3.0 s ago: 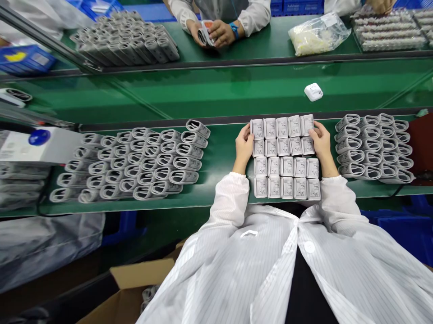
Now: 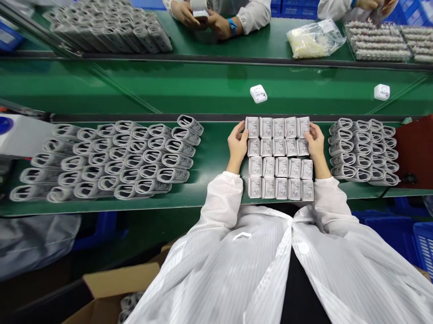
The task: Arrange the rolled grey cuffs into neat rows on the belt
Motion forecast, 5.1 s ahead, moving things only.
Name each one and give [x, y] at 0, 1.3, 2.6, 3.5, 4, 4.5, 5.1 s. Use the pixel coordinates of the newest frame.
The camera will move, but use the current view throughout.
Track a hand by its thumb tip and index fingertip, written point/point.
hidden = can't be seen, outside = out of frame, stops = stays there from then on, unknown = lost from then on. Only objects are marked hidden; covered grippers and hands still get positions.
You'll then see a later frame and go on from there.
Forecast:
left hand: [247, 129]/[245, 121] [255, 131]/[245, 120] [253, 130]/[245, 120] [253, 131]/[244, 120] [252, 131]/[245, 121] [251, 131]/[244, 121] [254, 143]/[253, 141]
right hand: [304, 133]/[306, 124] [298, 134]/[303, 119] [301, 132]/[303, 121] [299, 135]/[304, 119] [299, 135]/[303, 119] [300, 135]/[305, 118] [303, 139]/[306, 144]

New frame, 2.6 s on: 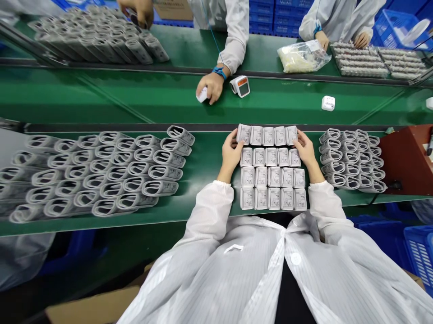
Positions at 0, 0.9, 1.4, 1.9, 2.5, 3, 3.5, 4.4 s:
left hand: [245, 139]/[237, 129] [245, 140]/[237, 129] [244, 139]/[237, 129] [243, 139]/[236, 129] [246, 151]/[245, 149] [243, 149]/[245, 142] stops
right hand: [293, 140]/[294, 129] [291, 143]/[295, 128] [291, 143]/[295, 128] [291, 143]/[296, 127] [295, 147]/[298, 152] stops

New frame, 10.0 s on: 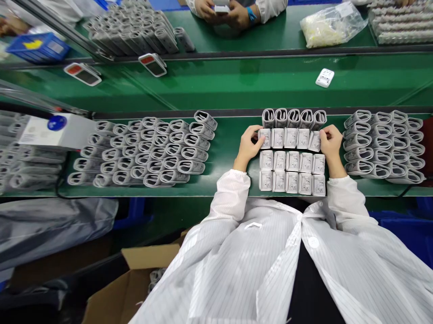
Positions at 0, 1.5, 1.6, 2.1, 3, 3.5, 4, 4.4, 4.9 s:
row of rolled grey cuffs: [290, 138] [290, 135] [291, 135] [287, 138] [297, 138] [300, 139] [303, 140] [294, 140] [293, 139]
rolled grey cuff: [277, 138] [277, 135] [278, 135] [277, 139] [251, 137] [232, 121] [208, 126] [213, 124] [213, 124]
left hand: [265, 136]/[263, 129] [266, 139]/[261, 136] [269, 140]/[261, 139] [267, 140]/[258, 139] [260, 136]/[254, 121] [241, 120]/[233, 111] [232, 120]/[223, 109] [272, 143]/[270, 128] [275, 145]/[274, 126]
right hand: [320, 129]/[322, 137] [321, 133]/[323, 136] [310, 135]/[312, 134] [280, 145]/[281, 130] [286, 144]/[291, 120] [289, 146]/[292, 132] [304, 143]/[308, 127] [304, 145]/[307, 129] [310, 144]/[312, 128]

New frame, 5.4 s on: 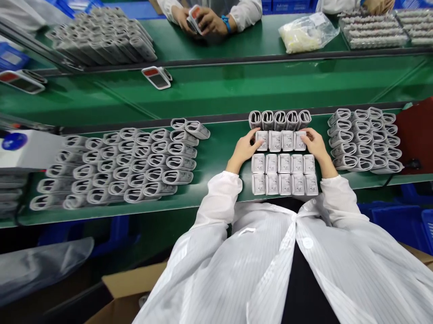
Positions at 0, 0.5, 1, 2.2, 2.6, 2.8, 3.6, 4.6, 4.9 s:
row of five rolled grey cuffs: [283, 164] [283, 164] [283, 164] [283, 164] [283, 164] [283, 164] [283, 164] [280, 153] [280, 154]
left hand: [262, 141]/[260, 129] [262, 141]/[259, 130] [262, 140]/[259, 130] [262, 140]/[259, 130] [262, 141]/[259, 130] [261, 140]/[259, 130] [253, 142]/[253, 139] [248, 144]/[251, 149] [249, 145]/[251, 150]
right hand: [300, 136]/[300, 133] [299, 139]/[298, 134] [298, 138]/[297, 134] [305, 132]/[298, 135] [300, 136]/[297, 135] [299, 136]/[298, 134] [309, 139]/[310, 131] [313, 138]/[311, 150] [315, 138]/[313, 149]

